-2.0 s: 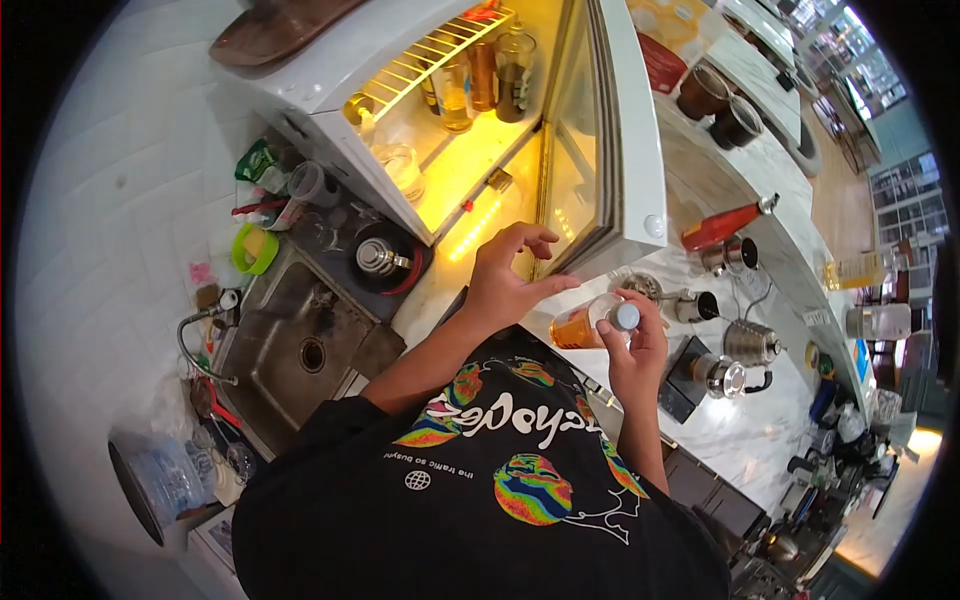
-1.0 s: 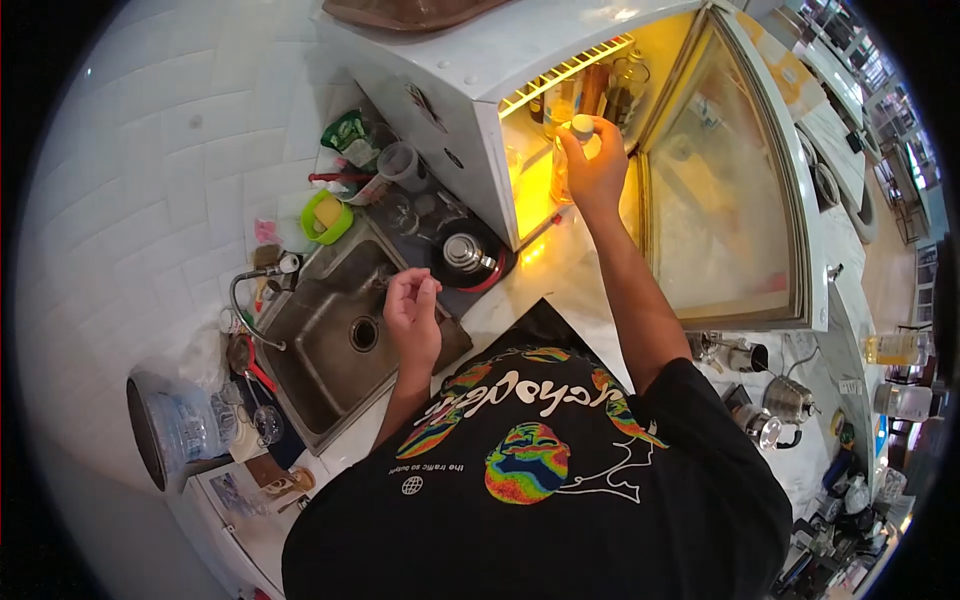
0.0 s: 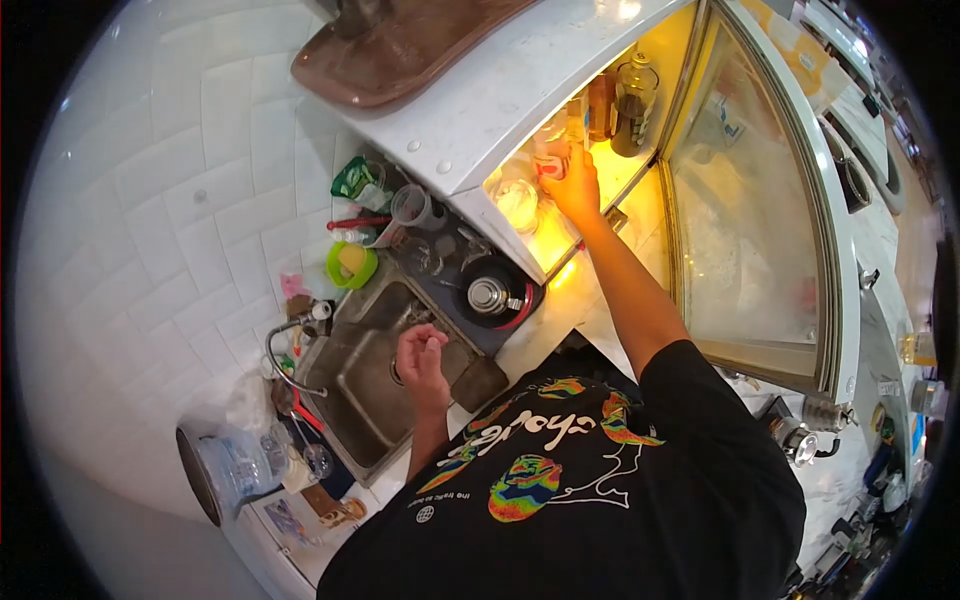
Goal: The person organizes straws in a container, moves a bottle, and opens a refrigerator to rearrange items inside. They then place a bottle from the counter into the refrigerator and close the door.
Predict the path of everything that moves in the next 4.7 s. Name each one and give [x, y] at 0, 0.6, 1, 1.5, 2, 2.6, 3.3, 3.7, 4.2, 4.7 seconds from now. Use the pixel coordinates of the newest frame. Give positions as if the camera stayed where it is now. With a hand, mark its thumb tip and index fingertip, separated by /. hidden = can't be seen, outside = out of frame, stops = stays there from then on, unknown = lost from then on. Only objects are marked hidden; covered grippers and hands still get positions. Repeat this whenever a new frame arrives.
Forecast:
orange syrup bottle with red label: [552, 150] [536, 146] [531, 141] hidden hidden hidden [538, 136] stops
clear bottle of yellow syrup: [576, 120] [576, 120] [576, 120] [576, 120] [576, 120] [576, 120] [576, 131] [547, 160] [508, 169] hidden
left hand: [431, 338]/[429, 327] [430, 340]/[427, 330] [434, 332]/[418, 314] [424, 333]/[382, 320] [415, 341]/[375, 330] [420, 339]/[382, 328] [433, 339]/[392, 324] [442, 335]/[404, 318] [429, 340]/[394, 326] [434, 335]/[401, 320]
right hand: [543, 175]/[567, 144] [515, 157]/[543, 133] [509, 147]/[541, 124] [510, 138]/[505, 122] [515, 132]/[530, 110] [522, 137]/[543, 122] [562, 132]/[595, 100] [529, 167]/[557, 124] [499, 148]/[523, 117] [483, 151]/[520, 109]

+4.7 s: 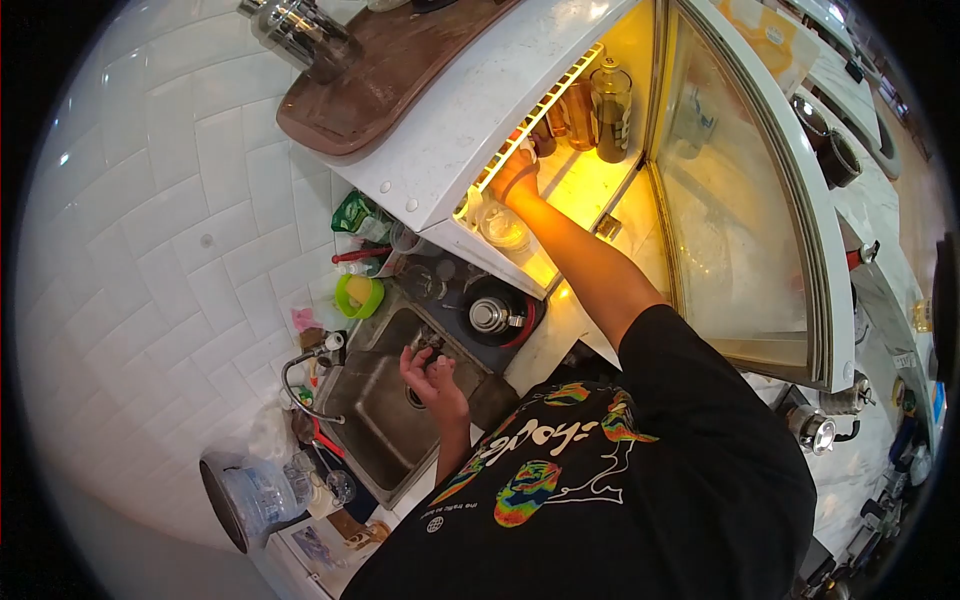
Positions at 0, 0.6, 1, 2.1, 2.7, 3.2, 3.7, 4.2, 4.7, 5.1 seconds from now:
nearly empty syrup bottle with white and gold label: hidden hidden hidden [357, 541] [357, 541] [357, 541] [357, 541] [363, 540] [393, 572] [452, 529]
left hand: [438, 358]/[406, 346] [442, 359]/[408, 347] [447, 360]/[412, 348] [545, 475]/[518, 460] [499, 543]/[487, 533] [424, 585]/[419, 578] [405, 590]/[404, 583] [413, 594]/[413, 588] [420, 583]/[420, 576] [432, 569]/[439, 562]
right hand: [472, 175]/[502, 129] [474, 178]/[498, 138] [490, 182]/[503, 163] [625, 369]/[619, 355] [512, 474]/[505, 462] [395, 542]/[394, 532] [324, 575]/[306, 555] [338, 567]/[332, 558] [348, 588]/[346, 579] [396, 575]/[394, 565]

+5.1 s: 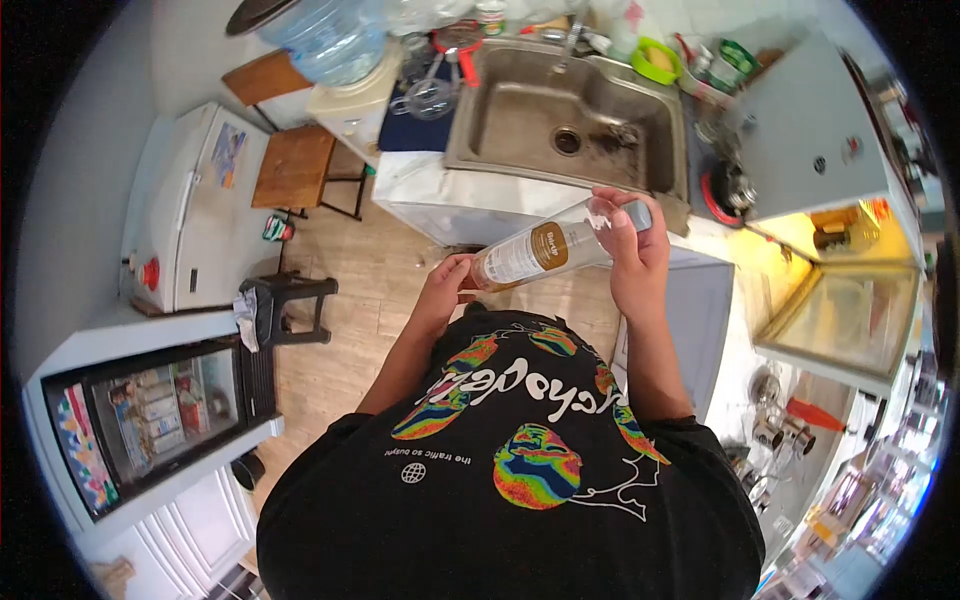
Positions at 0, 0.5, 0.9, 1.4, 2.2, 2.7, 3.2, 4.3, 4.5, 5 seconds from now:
glass mini-fridge door: [843, 315] [843, 315] [843, 315] [843, 315] [843, 315] [843, 315] [843, 315] [843, 315] [843, 315] [847, 336]
nearly empty syrup bottle with white and gold label: [547, 247] [685, 304] [728, 319] [788, 279] [829, 223] [826, 213] [827, 209] stops
left hand: [465, 261]/[476, 262] [634, 284]/[634, 290] [693, 288]/[690, 293] [768, 246]/[760, 246] [735, 180]/[730, 177] [734, 175]/[728, 172] [735, 175]/[729, 171] [754, 209]/[751, 207] [767, 233]/[764, 230] [764, 240]/[763, 238]
right hand: [615, 209]/[612, 199] [773, 318]/[775, 307] [804, 336]/[806, 326] [832, 290]/[851, 289] [842, 212]/[857, 226] [836, 201]/[856, 211] [833, 201]/[854, 206] [777, 305]/[789, 309] [796, 350]/[800, 355] [810, 350]/[826, 367]

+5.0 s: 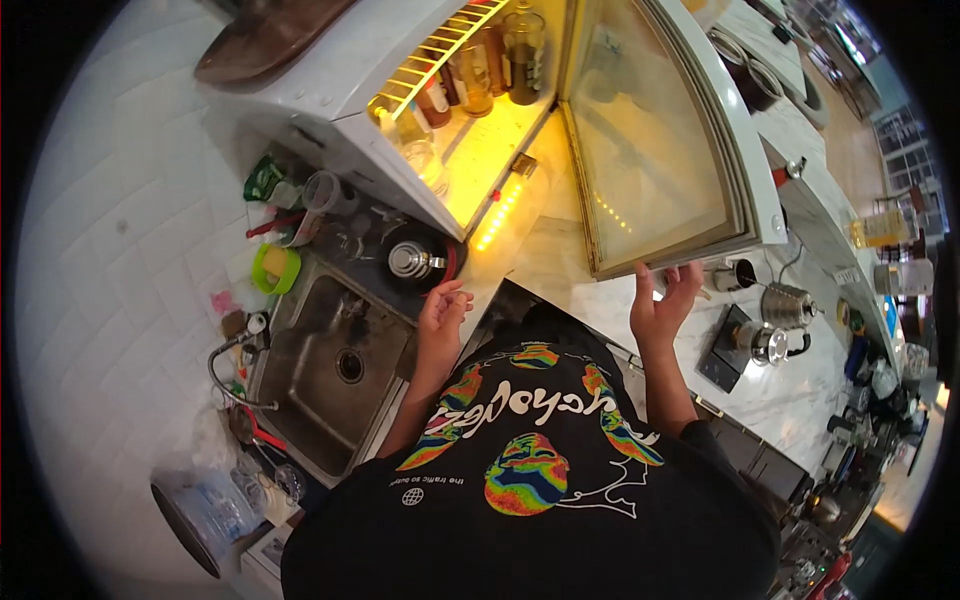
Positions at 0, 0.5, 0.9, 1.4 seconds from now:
glass mini-fridge door: [660, 142] [538, 105] [506, 106] [505, 113]
left hand: [460, 296]/[462, 282] [417, 327]/[419, 313] [413, 340]/[414, 326] [425, 339]/[425, 326]
right hand: [639, 267]/[678, 249] [494, 246]/[525, 200] [456, 234]/[488, 183] [477, 231]/[478, 182]

